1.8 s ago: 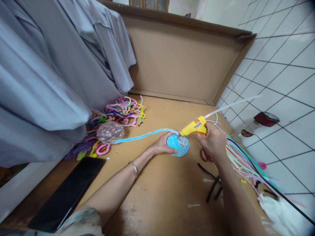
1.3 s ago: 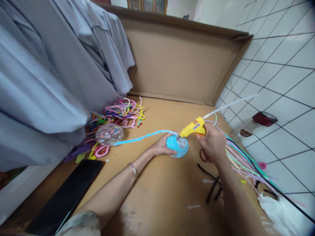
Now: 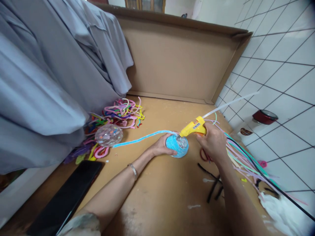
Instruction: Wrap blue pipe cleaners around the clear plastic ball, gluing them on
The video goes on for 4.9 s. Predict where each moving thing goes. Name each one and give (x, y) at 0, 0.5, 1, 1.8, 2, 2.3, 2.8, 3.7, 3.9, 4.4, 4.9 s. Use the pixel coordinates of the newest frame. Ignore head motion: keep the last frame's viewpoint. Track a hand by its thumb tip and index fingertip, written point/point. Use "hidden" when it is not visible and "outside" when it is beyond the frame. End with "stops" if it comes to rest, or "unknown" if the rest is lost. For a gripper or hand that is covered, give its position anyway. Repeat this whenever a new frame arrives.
right hand: (199, 133)/(200, 131) (199, 133)/(200, 131) (199, 134)/(201, 132) (199, 137)/(200, 134) (199, 137)/(201, 136) stops

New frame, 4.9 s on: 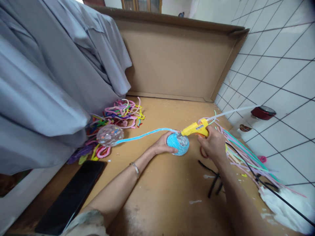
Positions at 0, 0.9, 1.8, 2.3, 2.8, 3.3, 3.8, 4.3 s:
yellow hot glue gun: (196, 128) (196, 129) (205, 144) (217, 153) stops
blue pipe cleaner: (145, 134) (145, 135) (145, 139) (211, 160) (217, 149) (214, 150) (215, 153) (215, 160)
right hand: (200, 134)/(202, 135) (197, 134)/(201, 135) (203, 145)/(209, 143) (184, 138)/(179, 138) (187, 143)/(185, 144) (184, 142)/(182, 144) stops

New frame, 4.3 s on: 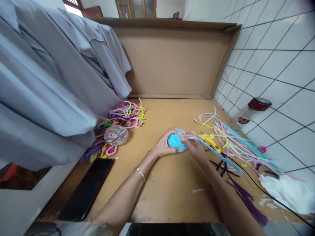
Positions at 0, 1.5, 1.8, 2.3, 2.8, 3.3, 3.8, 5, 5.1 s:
blue pipe cleaner: (213, 150) (210, 149) (210, 150) (209, 148) (207, 151) (208, 151) (194, 153) (190, 147) (183, 140)
right hand: (183, 138)/(181, 140) (182, 138)/(181, 140) (183, 138)/(181, 140) (182, 137)/(181, 139) (182, 137)/(181, 139) (182, 137)/(180, 139) (181, 142)/(182, 133) (180, 141)/(179, 137) (181, 139)/(178, 137)

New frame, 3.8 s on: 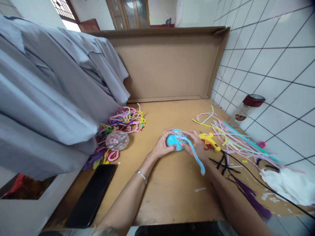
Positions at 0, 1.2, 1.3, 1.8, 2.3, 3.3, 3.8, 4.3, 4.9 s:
yellow hot glue gun: (209, 138) (209, 138) (209, 138) (209, 138) (209, 138) (204, 126) (195, 133) stops
blue pipe cleaner: (194, 152) (189, 147) (182, 141) (154, 148) (159, 153) (149, 142) (151, 132) (152, 139) (151, 135)
left hand: (175, 147)/(175, 135) (179, 151)/(177, 136) (179, 152)/(177, 136) (180, 153)/(179, 136) (176, 148)/(172, 133) (178, 149)/(173, 133) (179, 151)/(176, 134) stops
right hand: (180, 142)/(181, 133) (179, 141)/(178, 137) (180, 140)/(177, 138) (178, 137)/(178, 140) (177, 130)/(177, 121) (201, 131)/(207, 131) (197, 137)/(199, 134) stops

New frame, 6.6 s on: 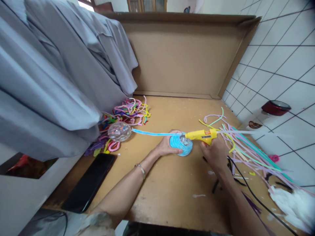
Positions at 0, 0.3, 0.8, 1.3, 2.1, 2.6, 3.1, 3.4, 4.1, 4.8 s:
yellow hot glue gun: (202, 135) (202, 136) (202, 135) (202, 135) (202, 134) (202, 135) (201, 135) (211, 132) (213, 132) (204, 135)
right hand: (203, 141)/(205, 140) (203, 141)/(205, 140) (202, 141)/(205, 142) (202, 141)/(205, 141) (201, 141)/(205, 141) (201, 141)/(205, 142) (200, 141)/(204, 142) (207, 138)/(211, 139) (209, 137)/(215, 136) (203, 140)/(206, 137)

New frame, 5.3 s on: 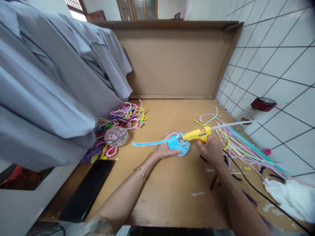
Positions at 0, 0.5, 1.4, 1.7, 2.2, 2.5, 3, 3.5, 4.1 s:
yellow hot glue gun: (198, 134) (199, 133) (206, 136) (206, 140) stops
blue pipe cleaner: (153, 144) (154, 143) (152, 136) (155, 143) (203, 149) (205, 150) (202, 156) (199, 159) (196, 161)
right hand: (199, 139)/(202, 137) (199, 139)/(201, 137) (205, 138)/(213, 138) (185, 138)/(188, 129) (185, 136)/(180, 135) (184, 138)/(180, 137) (183, 139)/(180, 140) (181, 141)/(177, 141) (180, 141)/(176, 142)

